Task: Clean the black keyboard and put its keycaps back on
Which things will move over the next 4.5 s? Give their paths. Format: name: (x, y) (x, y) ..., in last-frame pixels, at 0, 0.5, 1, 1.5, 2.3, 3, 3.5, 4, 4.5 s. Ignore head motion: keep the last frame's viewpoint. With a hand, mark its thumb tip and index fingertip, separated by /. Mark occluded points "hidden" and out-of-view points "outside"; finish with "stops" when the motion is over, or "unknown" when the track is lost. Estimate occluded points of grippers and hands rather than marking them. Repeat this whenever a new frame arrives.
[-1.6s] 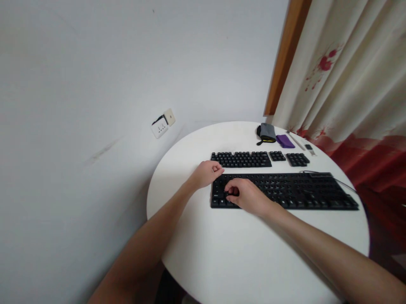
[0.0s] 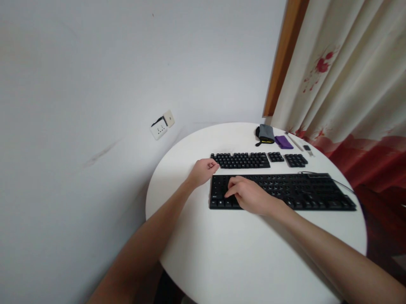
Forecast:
black keycap: hidden hidden hidden (221, 168) (221, 170) (233, 193) stops
black keycap: hidden hidden hidden (227, 167) (229, 168) (241, 183) (239, 185) (239, 189) (237, 194)
left hand: (218, 165)/(217, 170) (218, 166)/(221, 164) (221, 167)/(224, 164) (221, 171)/(222, 170) (222, 172)/(222, 172) (232, 196)/(232, 196) (232, 196)/(232, 197) (232, 194)/(231, 195) (231, 194)/(230, 194)
right hand: (238, 193)/(223, 199) (236, 185)/(225, 188) (240, 175)/(233, 176) (229, 167)/(228, 168) (231, 169)/(230, 169) (243, 184)/(241, 184) (242, 186)/(241, 186) (242, 190)/(240, 191) (240, 195)/(239, 196)

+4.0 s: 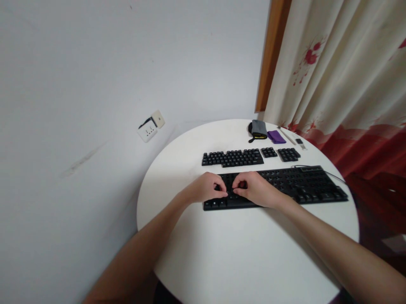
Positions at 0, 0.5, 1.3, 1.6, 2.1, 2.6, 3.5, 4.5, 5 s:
black keycap: (233, 189) (231, 194) (231, 196) (230, 197) (230, 197) (230, 197) (231, 198) (230, 197) hidden
left hand: (226, 195)/(225, 195) (224, 195)/(224, 194) (225, 193)/(223, 194) (225, 185)/(224, 186) (225, 185)/(224, 187) (225, 184)/(224, 186) (226, 184)/(224, 186) (227, 185)/(230, 178) (237, 214)/(245, 197)
right hand: (235, 190)/(234, 191) (234, 195)/(232, 196) (233, 196)/(232, 197) (233, 198)/(231, 199) (234, 197)/(233, 202) (236, 197)/(235, 202) (236, 199)/(236, 204) (238, 178)/(239, 185) (245, 170)/(244, 177)

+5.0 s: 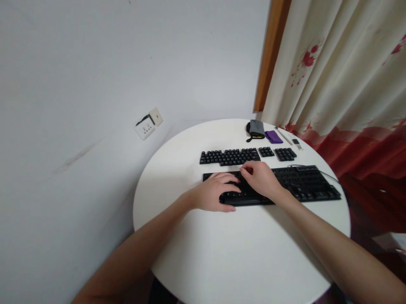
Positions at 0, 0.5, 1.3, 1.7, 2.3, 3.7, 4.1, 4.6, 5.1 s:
black keyboard: (268, 186) (269, 186) (259, 191) stops
black keycap: hidden hidden hidden (223, 164) (222, 168) (221, 185) (220, 186) (222, 196) (223, 197)
left hand: (234, 211)/(242, 195) (233, 208)/(230, 203) (222, 173)/(224, 175) (224, 169)/(225, 161) (220, 169)/(222, 168) (221, 187)/(222, 186) (220, 188)/(220, 187) (224, 199)/(224, 198) (223, 201)/(225, 198)
right hand: (242, 169)/(242, 175) (242, 170)/(242, 176) (238, 171)/(236, 175) (229, 170)/(228, 165) (229, 170)/(225, 168) (228, 172)/(226, 175) (231, 172)/(226, 174) (228, 170)/(224, 170) (235, 168)/(233, 167)

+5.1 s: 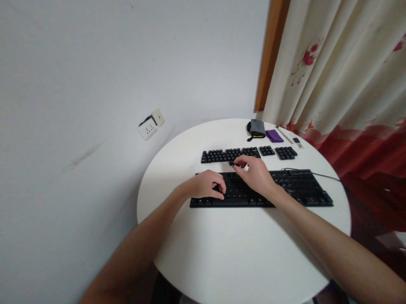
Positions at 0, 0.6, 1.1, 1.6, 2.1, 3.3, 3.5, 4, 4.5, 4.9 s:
black keycap: (232, 164) (232, 164) (234, 169) (232, 174) (226, 192) stops
left hand: (224, 199)/(226, 196) (226, 195)/(228, 196) (224, 194)/(224, 187) (224, 193)/(225, 188) (224, 181)/(223, 183) (224, 181)/(224, 184) (225, 181)/(225, 184) (217, 179)/(224, 182) (216, 187)/(224, 198) (218, 179)/(224, 187)
right hand: (236, 167)/(234, 165) (237, 168)/(233, 165) (236, 170)/(233, 168) (234, 175)/(230, 176) (230, 193)/(226, 194) (236, 194)/(238, 202) (239, 195)/(240, 206) (235, 187)/(230, 192) (238, 192)/(227, 197) (237, 180)/(228, 182)

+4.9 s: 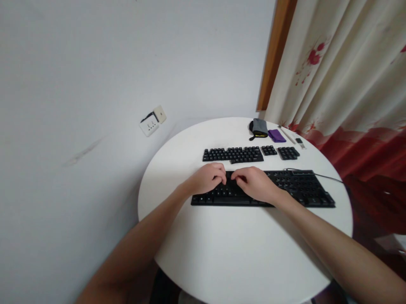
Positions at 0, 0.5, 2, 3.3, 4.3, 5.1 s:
black keycap: hidden (232, 162) (230, 164) (235, 166) (239, 164) (241, 180)
left hand: (219, 178)/(225, 186) (222, 170)/(228, 172) (225, 171)/(228, 167) (224, 166)/(227, 167) (235, 190)/(236, 186) (238, 194)/(240, 194)
right hand: (239, 179)/(230, 181) (243, 170)/(237, 169) (226, 175)/(225, 169) (239, 166)/(232, 166) (240, 168)/(238, 164) (243, 181)/(240, 180)

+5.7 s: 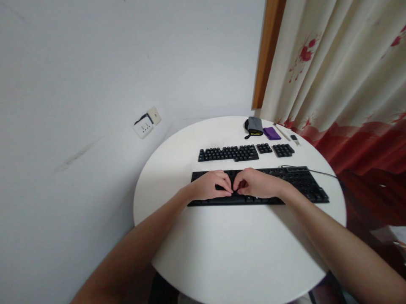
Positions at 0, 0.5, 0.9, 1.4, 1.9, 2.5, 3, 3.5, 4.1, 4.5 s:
right hand: (241, 192)/(235, 194) (244, 191)/(240, 196) (244, 191)/(240, 195) (244, 192)/(240, 196) (242, 192)/(236, 196) (242, 192)/(237, 198) (241, 192)/(239, 197) (247, 196)/(238, 201) (248, 201)/(242, 203) (242, 190)/(249, 198)

